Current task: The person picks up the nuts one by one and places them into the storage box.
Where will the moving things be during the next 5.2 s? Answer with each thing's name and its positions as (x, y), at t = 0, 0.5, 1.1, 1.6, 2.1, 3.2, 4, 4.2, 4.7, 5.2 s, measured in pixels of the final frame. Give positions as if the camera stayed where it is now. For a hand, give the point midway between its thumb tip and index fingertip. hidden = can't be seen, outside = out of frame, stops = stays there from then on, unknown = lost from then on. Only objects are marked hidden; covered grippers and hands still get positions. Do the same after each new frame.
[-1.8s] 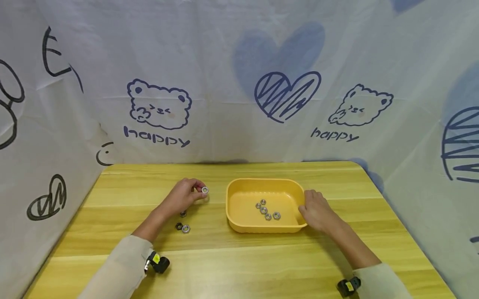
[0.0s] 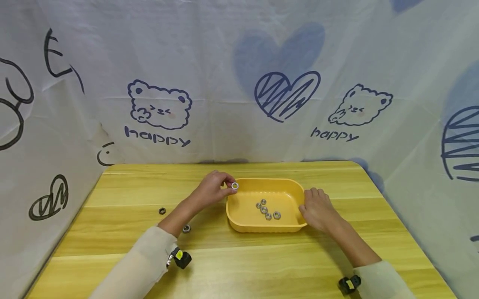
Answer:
silver hex nut: (235, 186) (244, 188) (251, 190) (254, 191) (258, 194) (258, 199) stops
left hand: (234, 186) (243, 188) (249, 190) (253, 190) (256, 193) (253, 198) (250, 200) (250, 198) (251, 195) (245, 196)

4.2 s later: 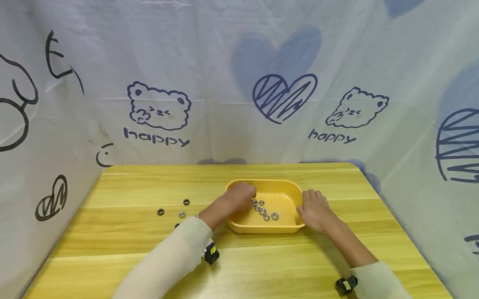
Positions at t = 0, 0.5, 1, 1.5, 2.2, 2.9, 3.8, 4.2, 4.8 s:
left hand: (248, 199) (249, 196) (243, 197) (234, 198) (219, 202) (205, 207) (191, 221) (190, 225) (188, 226)

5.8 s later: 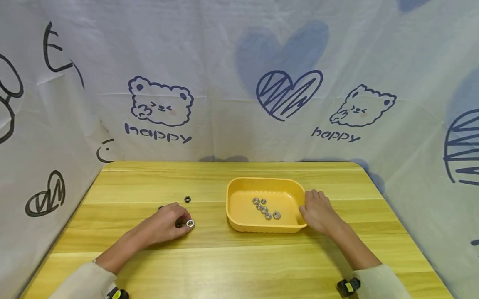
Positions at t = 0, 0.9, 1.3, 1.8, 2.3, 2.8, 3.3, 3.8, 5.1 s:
silver hex nut: (190, 223) (198, 214) (204, 210) (211, 201) (217, 198) (227, 195) (236, 191) (244, 193) (259, 202)
left hand: (192, 222) (200, 214) (205, 209) (211, 202) (217, 198) (225, 195) (234, 192) (242, 193) (254, 201)

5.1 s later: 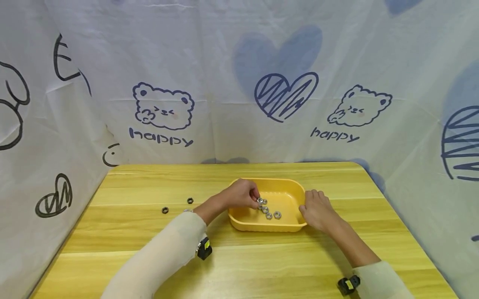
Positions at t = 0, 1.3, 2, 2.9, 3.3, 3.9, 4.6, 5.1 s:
silver hex nut: (260, 201) (261, 214) stops
left hand: (255, 200) (254, 212) (254, 214) (257, 203) (252, 202) (240, 202) (230, 200) (222, 202)

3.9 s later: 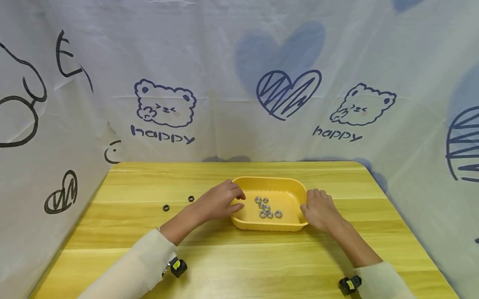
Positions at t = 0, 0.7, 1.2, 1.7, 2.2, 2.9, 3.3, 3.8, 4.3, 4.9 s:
left hand: (242, 200) (231, 199) (223, 201) (210, 203) (198, 209) (188, 216) (185, 220) stops

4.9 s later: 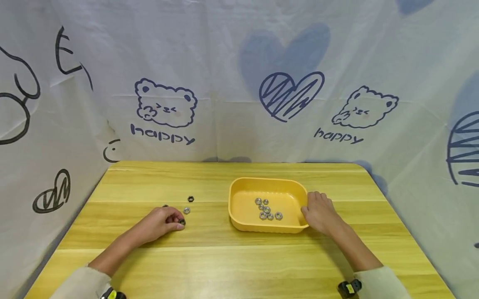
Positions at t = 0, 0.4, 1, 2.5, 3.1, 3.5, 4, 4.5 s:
black hex nut: (182, 222) (182, 220) (190, 210) (217, 198) (229, 193) (236, 191) (245, 192) (252, 195)
left hand: (185, 219) (185, 217) (193, 208) (217, 196) (229, 192) (235, 191) (244, 192) (250, 194)

